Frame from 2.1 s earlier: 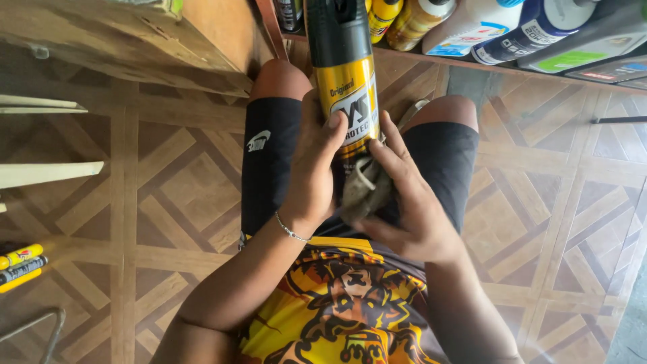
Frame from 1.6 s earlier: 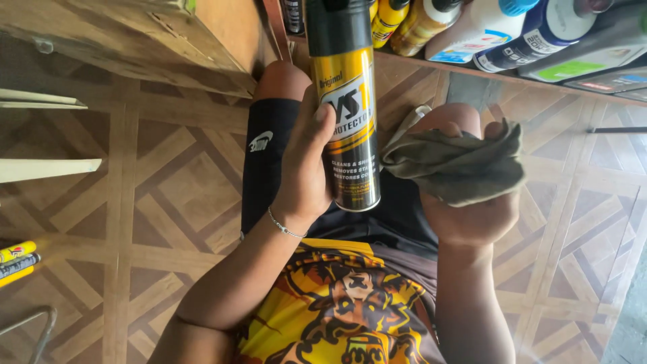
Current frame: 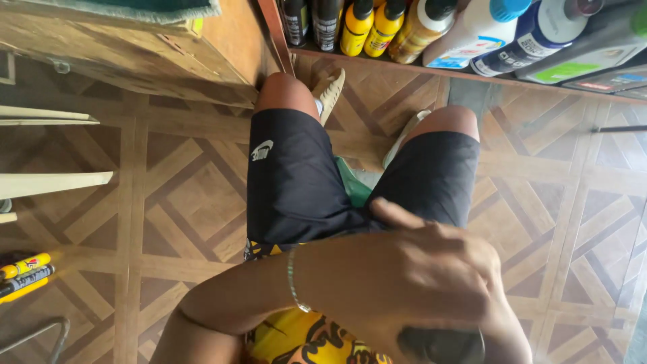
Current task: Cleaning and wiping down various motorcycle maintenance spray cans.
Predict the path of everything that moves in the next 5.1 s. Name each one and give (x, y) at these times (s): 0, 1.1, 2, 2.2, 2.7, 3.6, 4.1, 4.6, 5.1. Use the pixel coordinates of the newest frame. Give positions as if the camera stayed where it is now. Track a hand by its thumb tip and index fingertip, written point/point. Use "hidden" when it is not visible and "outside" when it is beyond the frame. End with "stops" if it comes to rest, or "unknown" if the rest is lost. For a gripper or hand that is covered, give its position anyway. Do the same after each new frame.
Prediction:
black and gold VS1 spray can: hidden hidden hidden hidden outside outside (299, 78) (349, 148) (357, 175)
olive-grey cleaning rag: (440, 345) (413, 122) (398, 125) (398, 125) (391, 126) (386, 127) (403, 130) (356, 158) (360, 157)
right hand: (397, 251)/(403, 169) (426, 126)/(423, 124) (415, 117)/(408, 114) (414, 115)/(406, 111) (407, 118)/(399, 113) (399, 120)/(395, 120) (436, 128)/(429, 121) (354, 194)/(358, 188) (368, 176)/(368, 160)

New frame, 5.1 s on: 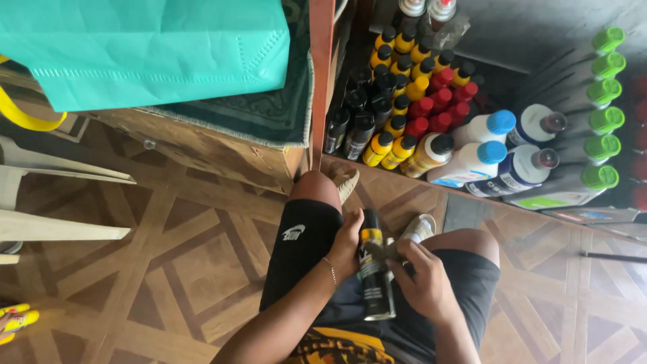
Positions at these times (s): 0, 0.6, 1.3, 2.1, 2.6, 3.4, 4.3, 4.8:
black and gold VS1 spray can: (374, 265) (370, 259) (376, 270) (385, 249) (368, 238) (365, 265) (358, 226) (363, 260)
olive-grey cleaning rag: (386, 253) (354, 274) (378, 233) (436, 222) hidden hidden hidden (370, 228)
left hand: (356, 212)/(366, 218) (357, 208)/(361, 214) (380, 213)/(384, 213) (389, 218)/(400, 240) (370, 211)/(375, 209) (366, 227)/(384, 230) (341, 224)/(370, 227) (373, 227)/(370, 223)
right hand: (392, 270)/(393, 257) (381, 269)/(369, 258) (379, 229)/(385, 201) (447, 213)/(435, 194) (367, 239)/(374, 209) (374, 237)/(379, 206) (336, 272)/(338, 238) (372, 217)/(375, 196)

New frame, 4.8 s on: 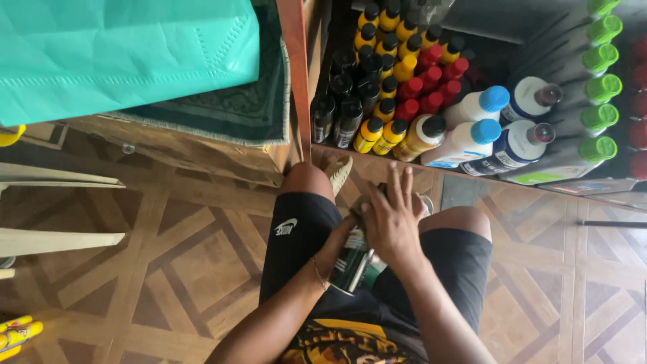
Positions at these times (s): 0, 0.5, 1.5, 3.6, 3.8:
black and gold VS1 spray can: (359, 248) (362, 260) (372, 227) hidden hidden
olive-grey cleaning rag: (362, 215) (365, 210) (391, 226) (403, 216) (400, 218)
left hand: (365, 213)/(364, 209) (348, 217)/(364, 224) (370, 215)/(377, 215) unknown
right hand: (363, 205)/(365, 182) (364, 223)/(372, 189) (380, 231)/(393, 207) (405, 212)/(401, 205) (401, 214)/(397, 206)

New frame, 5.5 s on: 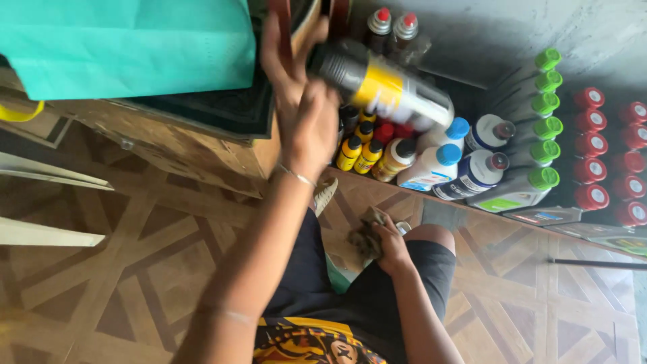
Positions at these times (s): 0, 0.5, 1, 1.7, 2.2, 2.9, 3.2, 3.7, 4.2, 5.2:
black and gold VS1 spray can: (382, 89) (353, 249) (339, 255) (336, 266) (341, 264) (340, 267) (341, 263) (350, 272) (326, 225) (323, 226)
olive-grey cleaning rag: (368, 236) (396, 233) (386, 213) (362, 229) (412, 236) (374, 254) (366, 266) (404, 229) (340, 247) hidden
left hand: (352, 107)/(319, 59) (339, 204)/(373, 222) (328, 210)/(362, 223) (336, 226)/(349, 213) (338, 228)/(368, 230) (342, 253)/(362, 227) (352, 232)/(359, 224) (347, 234)/(366, 238) (305, 201)/(336, 216) (322, 204)/(333, 210)
right hand: (374, 223)/(372, 208) (395, 229)/(391, 225) (382, 234)/(392, 197) (351, 238)/(344, 227) (401, 234)/(403, 223) (362, 248)/(362, 242) (373, 257)/(368, 249) (402, 228)/(411, 207) (300, 289)/(303, 258) (314, 248)/(325, 212)

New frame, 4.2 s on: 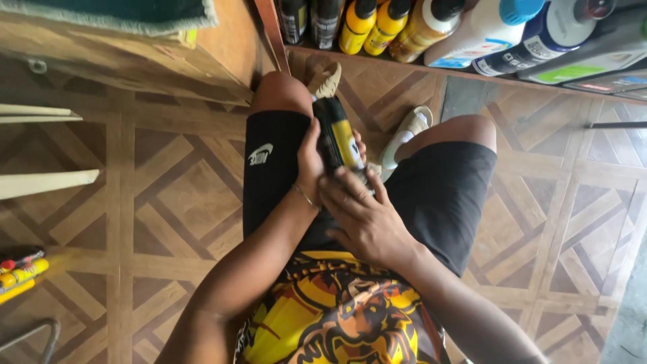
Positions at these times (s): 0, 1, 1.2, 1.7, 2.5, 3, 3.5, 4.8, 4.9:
black and gold VS1 spray can: (342, 147) (338, 147) (343, 142) (372, 165) (345, 143) (373, 182) (344, 159) outside outside
olive-grey cleaning rag: (366, 178) hidden hidden hidden (376, 172) (412, 203) (390, 160) (441, 163) (441, 165)
left hand: (313, 120)/(353, 133) (333, 120)/(348, 125) (322, 108)/(348, 124) (357, 139)/(372, 132) (318, 117)/(344, 119) (331, 153)/(341, 113) (335, 125)/(328, 112) outside outside
right hand: (324, 232)/(322, 196) (333, 181)/(341, 136) (343, 221)/(339, 186) (373, 193)/(380, 151) (346, 209)/(333, 182) (423, 215)/(395, 180) (359, 193)/(365, 151) (445, 165)/(443, 144) (445, 166)/(442, 145)

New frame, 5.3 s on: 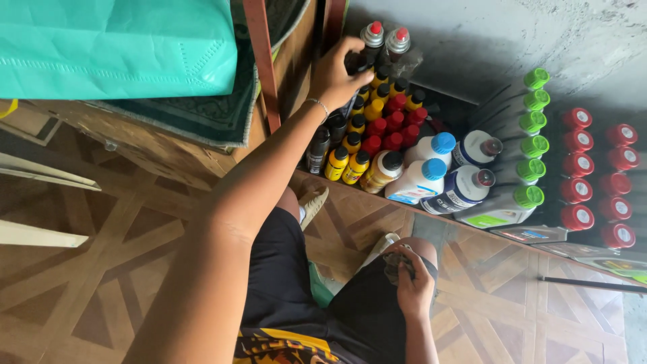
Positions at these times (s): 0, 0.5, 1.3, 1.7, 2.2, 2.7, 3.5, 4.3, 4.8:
black and gold VS1 spray can: hidden (341, 95) (345, 90) (336, 246) (332, 223) (338, 313) (332, 229) (348, 244) (361, 256)
olive-grey cleaning rag: (398, 266) (396, 267) (406, 265) (379, 264) (373, 261) hidden hidden hidden hidden
left hand: (366, 75)/(362, 48) (349, 97)/(355, 80) (355, 112)/(333, 66) (307, 181)/(338, 194) (313, 173)/(342, 198) (362, 245)/(369, 244) (318, 179)/(365, 166) (310, 218)/(340, 196) (358, 256)/(360, 211)
right hand: (401, 266)/(400, 248) (401, 266)/(400, 248) (409, 264)/(408, 246) (390, 266)/(386, 242) (338, 301)/(337, 270) (354, 279)/(389, 229) (321, 292)/(329, 268) (341, 288)/(374, 254) (397, 268)/(366, 253)

